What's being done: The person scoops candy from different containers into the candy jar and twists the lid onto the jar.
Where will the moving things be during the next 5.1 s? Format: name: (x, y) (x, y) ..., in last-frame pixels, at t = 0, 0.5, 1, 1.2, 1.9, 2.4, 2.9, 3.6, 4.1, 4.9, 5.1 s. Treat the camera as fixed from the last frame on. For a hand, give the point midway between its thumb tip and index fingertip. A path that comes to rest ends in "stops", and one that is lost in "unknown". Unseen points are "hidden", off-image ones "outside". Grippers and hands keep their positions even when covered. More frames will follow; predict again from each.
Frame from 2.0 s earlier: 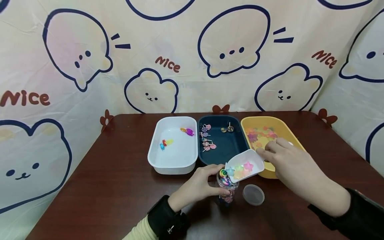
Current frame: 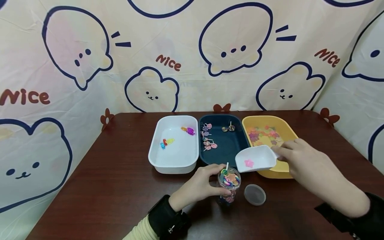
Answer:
white plastic scoop: (260, 158) (269, 158) (277, 158) (273, 158) (281, 159) stops
round clear plastic lid: (255, 195) (255, 195) (255, 195) (255, 195) (252, 196) (253, 172) (224, 172) (228, 178) (229, 179) (228, 176) (227, 175)

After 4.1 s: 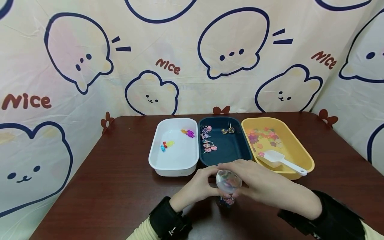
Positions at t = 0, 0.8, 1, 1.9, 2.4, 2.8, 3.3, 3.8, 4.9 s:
right hand: (230, 181) (228, 177) (228, 173) (230, 180) (231, 181) (230, 184) (231, 187) stops

